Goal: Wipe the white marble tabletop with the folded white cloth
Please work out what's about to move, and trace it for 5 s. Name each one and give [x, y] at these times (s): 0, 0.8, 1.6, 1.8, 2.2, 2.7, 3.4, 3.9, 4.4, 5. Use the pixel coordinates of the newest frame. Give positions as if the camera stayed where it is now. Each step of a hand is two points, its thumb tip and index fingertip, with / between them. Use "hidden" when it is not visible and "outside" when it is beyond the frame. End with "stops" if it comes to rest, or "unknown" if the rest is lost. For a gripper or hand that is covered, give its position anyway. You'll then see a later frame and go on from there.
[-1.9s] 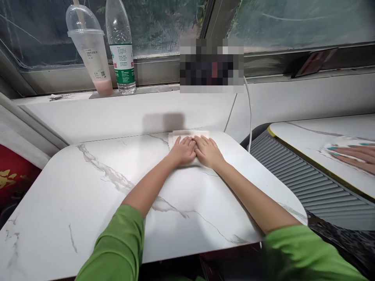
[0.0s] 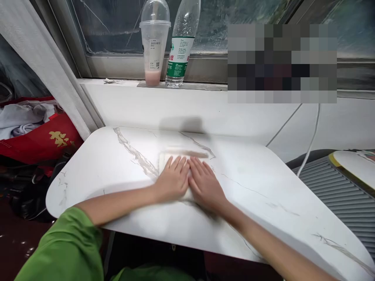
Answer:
folded white cloth: [183, 176] [162, 140] [142, 211] [137, 173] [140, 139] [121, 188] [113, 140] [120, 145] [141, 206] [164, 140]
left hand: [189, 177]/[190, 164] [160, 137]/[164, 132] [147, 216]/[152, 192] [138, 173]/[142, 160] [139, 135]/[142, 131] [121, 186]/[128, 172] [112, 140]/[116, 135] [119, 146]/[123, 138] [149, 208]/[155, 187] [163, 137]/[167, 134]
right hand: [190, 176]/[187, 158] [164, 138]/[164, 129] [147, 214]/[143, 189] [142, 174]/[140, 159] [143, 137]/[142, 129] [121, 191]/[123, 171] [114, 142]/[114, 133] [123, 147]/[123, 138] [151, 209]/[146, 186] [168, 139]/[165, 132]

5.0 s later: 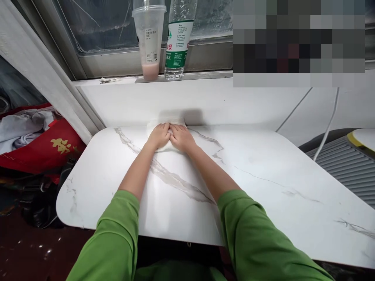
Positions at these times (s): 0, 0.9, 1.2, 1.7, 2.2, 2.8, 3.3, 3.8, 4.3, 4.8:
folded white cloth: [168, 136] [200, 179] [201, 138] [212, 157] [255, 181] [227, 136] [317, 210] [293, 179] [258, 136] [255, 141]
left hand: [167, 133]/[171, 129] [212, 188]/[211, 173] [205, 139]/[206, 131] [220, 160]/[219, 148] [271, 195]/[268, 177] [233, 139]/[233, 130] [361, 235]/[340, 205] [329, 198]/[312, 178] [269, 137]/[268, 129] [263, 143]/[263, 134]
right hand: [172, 134]/[169, 127] [211, 181]/[205, 160] [207, 137]/[202, 129] [222, 158]/[215, 144] [273, 187]/[260, 165] [235, 136]/[228, 127] [348, 226]/[330, 195] [319, 190]/[302, 167] [269, 135]/[259, 127] [265, 141]/[259, 131]

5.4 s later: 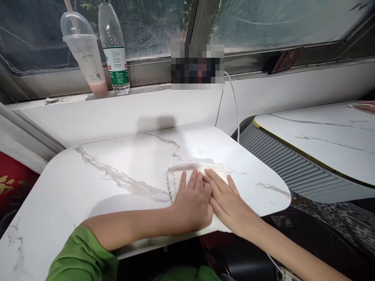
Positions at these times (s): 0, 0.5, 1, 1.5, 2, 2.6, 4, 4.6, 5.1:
folded white cloth: [199, 198] [173, 140] [174, 156] [167, 193] [148, 146] [148, 224] [101, 230] [101, 154] [81, 202]
left hand: [209, 202]/[208, 184] [175, 137]/[178, 133] [179, 154]/[178, 143] [174, 191]/[171, 171] [149, 144]/[148, 136] [161, 227]/[158, 199] [105, 229]/[109, 204] [100, 153]/[103, 146] [83, 208]/[89, 186]
right hand: [208, 194]/[203, 172] [177, 135]/[173, 131] [180, 151]/[176, 143] [174, 185]/[166, 169] [151, 141]/[147, 134] [156, 219]/[145, 193] [106, 221]/[99, 202] [103, 150]/[101, 146] [83, 203]/[83, 185]

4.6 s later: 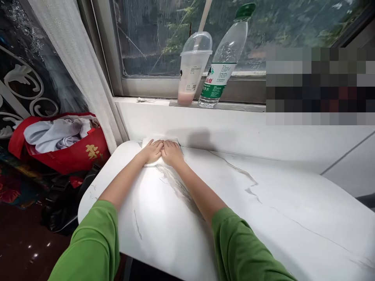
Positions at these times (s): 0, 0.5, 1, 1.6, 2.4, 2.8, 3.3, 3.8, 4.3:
folded white cloth: [161, 151] [144, 190] [127, 181] [143, 148] [105, 209] [129, 163] [147, 151] [173, 229] [189, 156]
left hand: [162, 151]/[165, 145] [145, 196]/[154, 179] [130, 185]/[136, 171] [142, 146]/[146, 140] [97, 210]/[108, 192] [127, 164]/[131, 156] [146, 150]/[148, 144] [182, 231]/[188, 205] [192, 154]/[195, 147]
right hand: [164, 149]/[162, 144] [146, 192]/[147, 174] [128, 182]/[129, 167] [143, 145]/[143, 137] [96, 220]/[104, 191] [130, 163]/[128, 154] [149, 150]/[147, 142] [187, 229]/[175, 202] [198, 153]/[190, 145]

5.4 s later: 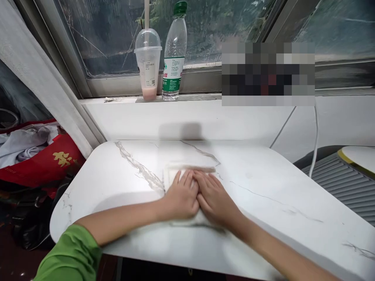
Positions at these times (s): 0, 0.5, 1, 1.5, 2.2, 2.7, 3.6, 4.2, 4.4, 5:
folded white cloth: [190, 193] [192, 150] [212, 215] [224, 175] [218, 169] [334, 254] [265, 154] [261, 190] [262, 233] [227, 158]
left hand: [199, 198]/[200, 177] [193, 147]/[196, 141] [228, 218]/[225, 194] [233, 178]/[234, 166] [228, 170]/[225, 158] outside/[351, 236] [272, 154]/[272, 145] [276, 196]/[273, 179] [282, 242]/[280, 215] [233, 158]/[234, 150]
right hand: [200, 190]/[189, 171] [196, 145]/[190, 141] [226, 212]/[215, 188] [234, 173]/[224, 162] [229, 166]/[217, 155] [363, 262]/[335, 226] [279, 150]/[268, 143] [278, 190]/[267, 171] [279, 233]/[274, 202] [235, 155]/[229, 147]

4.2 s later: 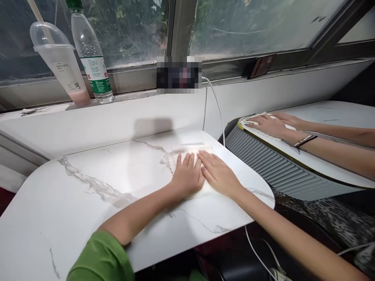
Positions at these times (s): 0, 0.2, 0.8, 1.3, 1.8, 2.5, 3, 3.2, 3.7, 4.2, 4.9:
folded white cloth: [194, 171] [195, 209] [171, 150] [167, 146] [171, 215] [145, 151] [143, 195] [132, 237] [119, 160] [117, 176] [90, 189]
left hand: [202, 172]/[200, 159] [206, 211]/[204, 188] [173, 149]/[174, 142] [169, 142]/[171, 137] [180, 214]/[180, 191] [145, 148]/[147, 141] [147, 193]/[149, 175] [139, 233]/[143, 205] [118, 155]/[123, 150] [117, 174]/[121, 162] [85, 188]/[93, 175]
right hand: [203, 167]/[195, 154] [205, 203]/[198, 180] [175, 146]/[171, 140] [172, 140]/[167, 135] [179, 206]/[171, 184] [147, 144]/[143, 140] [149, 188]/[143, 172] [141, 230]/[131, 203] [121, 158]/[119, 148] [121, 173]/[117, 161] [90, 188]/[87, 172]

